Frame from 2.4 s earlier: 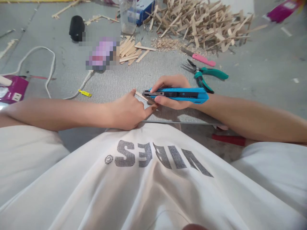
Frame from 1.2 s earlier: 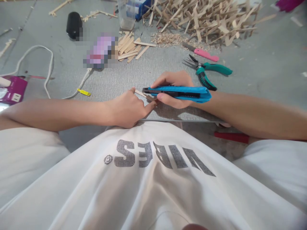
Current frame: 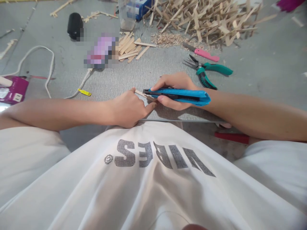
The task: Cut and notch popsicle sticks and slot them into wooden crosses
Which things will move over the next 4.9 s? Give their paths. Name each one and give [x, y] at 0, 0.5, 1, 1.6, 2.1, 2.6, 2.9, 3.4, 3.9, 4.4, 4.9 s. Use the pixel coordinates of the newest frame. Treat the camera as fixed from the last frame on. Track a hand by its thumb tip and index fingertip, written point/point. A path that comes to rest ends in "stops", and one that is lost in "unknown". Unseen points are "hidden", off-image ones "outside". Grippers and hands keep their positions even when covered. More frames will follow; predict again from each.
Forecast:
blue utility knife: [179, 95] [179, 97] [179, 97] [180, 97] [181, 97] [183, 97] [184, 97] [192, 91] [180, 95] [178, 96] [178, 97]
right hand: [159, 103]/[152, 95] [159, 103]/[153, 96] [159, 103]/[152, 96] [160, 101]/[153, 96] [161, 101]/[155, 97] [161, 101]/[155, 97] [163, 101]/[156, 96] [165, 97]/[157, 87] [158, 102]/[152, 94] stops

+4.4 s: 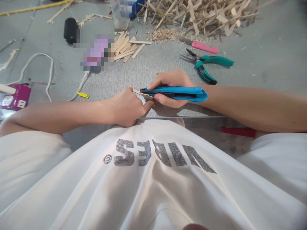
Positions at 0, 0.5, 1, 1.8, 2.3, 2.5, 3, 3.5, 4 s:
blue utility knife: [176, 93] [175, 93] [176, 92] [179, 94] [180, 94] [181, 91] [185, 84] [173, 100] [176, 104]
wooden popsicle stick: [142, 94] [142, 94] [142, 94] [142, 94] [142, 94] [142, 93] [148, 67] [142, 72] [143, 81]
left hand: [136, 114]/[150, 101] [136, 114]/[148, 101] [136, 113]/[149, 100] [136, 113]/[151, 100] [136, 114]/[150, 100] [137, 114]/[150, 100] [154, 108]/[140, 108] [158, 85]/[152, 89] [152, 65]/[136, 88]

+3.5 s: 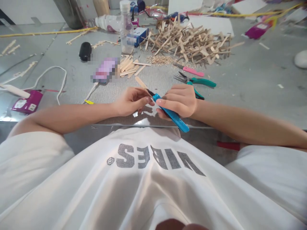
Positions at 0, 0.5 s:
wooden popsicle stick: [144, 88] [144, 94]
left hand: [156, 98]/[151, 101] [152, 83]/[138, 100]

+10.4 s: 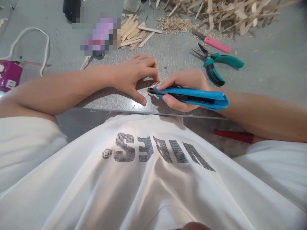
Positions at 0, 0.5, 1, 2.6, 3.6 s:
blue utility knife: hidden [190, 96] [195, 93] [244, 61] [209, 100]
wooden popsicle stick: [153, 88] [152, 88] [151, 93] [161, 100] [160, 102]
left hand: [143, 104]/[154, 85] [143, 104]/[152, 86] [148, 98]/[150, 84] [153, 95]/[149, 95] [154, 96]/[150, 94]

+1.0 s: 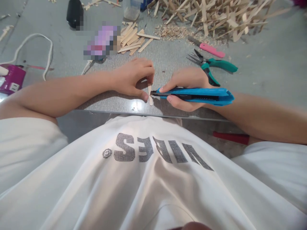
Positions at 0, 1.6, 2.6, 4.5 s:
blue utility knife: [193, 95] [235, 65] [205, 102] [201, 122]
wooden popsicle stick: [151, 95] [160, 102] [159, 104] [160, 111]
left hand: [147, 100]/[150, 86] [153, 97]/[148, 97] [154, 98]/[150, 96] [155, 100]/[151, 103]
right hand: [167, 98]/[160, 92] [183, 72]/[174, 74] [247, 104]/[192, 106] [177, 104]/[168, 109]

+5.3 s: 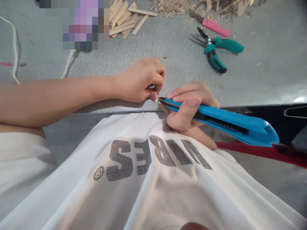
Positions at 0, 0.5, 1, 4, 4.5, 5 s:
blue utility knife: [216, 125] [216, 129] [242, 127] hidden hidden [205, 78]
wooden popsicle stick: [162, 106] [162, 107] [161, 106] [147, 80] [147, 81] [146, 78]
left hand: [156, 94]/[150, 97] [157, 97]/[151, 99] [153, 97]/[151, 97] [140, 72]/[133, 79] [139, 71]/[133, 79] [137, 72]/[132, 77]

